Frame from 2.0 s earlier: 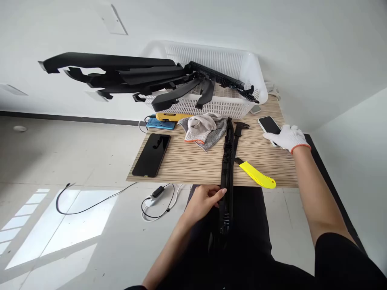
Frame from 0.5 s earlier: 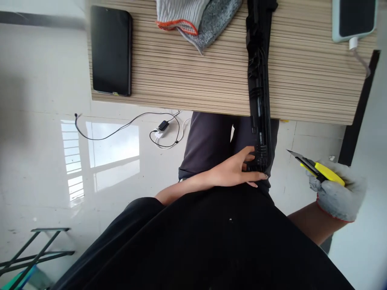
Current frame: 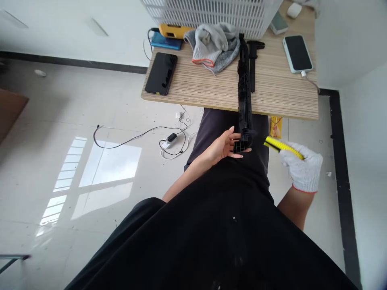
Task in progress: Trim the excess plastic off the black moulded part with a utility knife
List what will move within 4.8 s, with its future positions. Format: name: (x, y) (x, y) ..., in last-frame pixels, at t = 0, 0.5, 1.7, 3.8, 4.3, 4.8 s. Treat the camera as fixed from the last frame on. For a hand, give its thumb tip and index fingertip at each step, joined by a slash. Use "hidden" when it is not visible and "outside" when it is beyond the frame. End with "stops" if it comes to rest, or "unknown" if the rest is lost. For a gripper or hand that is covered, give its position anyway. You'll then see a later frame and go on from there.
yellow utility knife: (284, 148) (281, 143) (281, 139) (273, 114) (267, 119) (261, 124)
long black moulded plastic part: (244, 93) (243, 100) (243, 97) (240, 82) (240, 87) (239, 87)
left hand: (235, 126)/(249, 138) (228, 125)/(243, 136) (248, 129)/(247, 129) (235, 103)/(240, 123) (231, 107)/(228, 124) (225, 107)/(233, 124)
right hand: (280, 155)/(281, 146) (281, 146)/(281, 143) (289, 138)/(288, 138) (279, 125)/(286, 114) unknown

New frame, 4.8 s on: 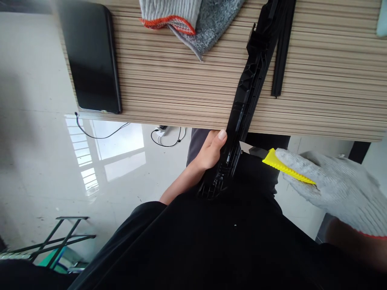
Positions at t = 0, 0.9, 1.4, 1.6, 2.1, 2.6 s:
yellow utility knife: (283, 167) (271, 158) stops
long black moulded plastic part: (252, 81) (248, 75) stops
left hand: (225, 127)/(238, 139) (232, 156)/(240, 150) (233, 155)/(238, 155) stops
right hand: (293, 173)/(279, 151) (286, 161)/(268, 144) (292, 163)/(273, 140) unknown

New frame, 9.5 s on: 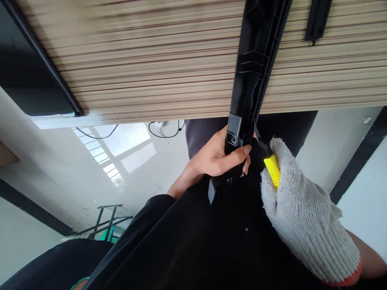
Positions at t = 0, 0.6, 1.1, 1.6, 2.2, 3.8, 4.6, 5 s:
yellow utility knife: (272, 168) (272, 162) (272, 160) (276, 162) (274, 165) hidden hidden outside
long black moulded plastic part: (257, 52) (258, 48) (260, 44) (259, 50) (256, 55) hidden hidden hidden
right hand: (266, 172)/(272, 138) (262, 170)/(265, 137) (259, 167)/(258, 139) (263, 169)/(258, 143) (265, 171)/(267, 137) unknown

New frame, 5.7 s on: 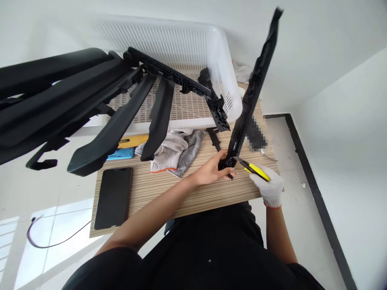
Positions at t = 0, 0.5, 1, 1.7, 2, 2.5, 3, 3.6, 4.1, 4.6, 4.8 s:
yellow utility knife: (255, 170) (252, 164) (254, 160) (249, 159) (244, 169) (238, 166) (241, 162) (252, 167) (254, 165) (250, 166) (248, 165)
long black moulded plastic part: (252, 93) (229, 133) (226, 127) (226, 129) (225, 134) (223, 134) (224, 135) (229, 132) (229, 132) (226, 137) (226, 137)
left hand: (236, 169)/(233, 153) (234, 163)/(231, 150) (249, 137)/(252, 135) (215, 162)/(212, 153) (219, 158)/(214, 160) (213, 167)/(213, 156) (218, 172)/(214, 158) (244, 145)/(251, 141) (230, 155)/(234, 142) (218, 173)/(217, 162) (218, 173)/(216, 163)
right hand: (251, 172)/(254, 165) (250, 166)/(252, 159) (248, 162)/(251, 156) (244, 165)/(246, 158) (241, 172)/(242, 162) (238, 170)/(240, 160) (238, 170)/(240, 161) (251, 171)/(252, 162) (252, 171)/(253, 162) (247, 173)/(249, 163) (246, 174)/(247, 164)

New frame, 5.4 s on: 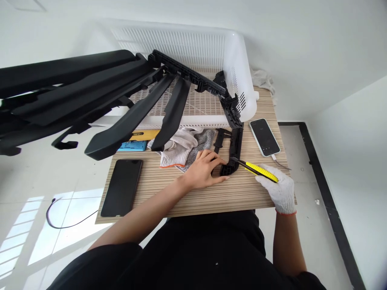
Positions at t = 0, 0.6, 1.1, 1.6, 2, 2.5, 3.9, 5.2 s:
long black moulded plastic part: (237, 139) (236, 150) (236, 150) (237, 138) (237, 139) (237, 140) (236, 140) (233, 139)
left hand: (227, 177)/(225, 165) (257, 138)/(261, 133) (228, 176)/(226, 160) (226, 177)/(224, 165) (225, 177)/(224, 165) (225, 177)/(223, 166) (218, 170)/(223, 165) (222, 176)/(222, 162)

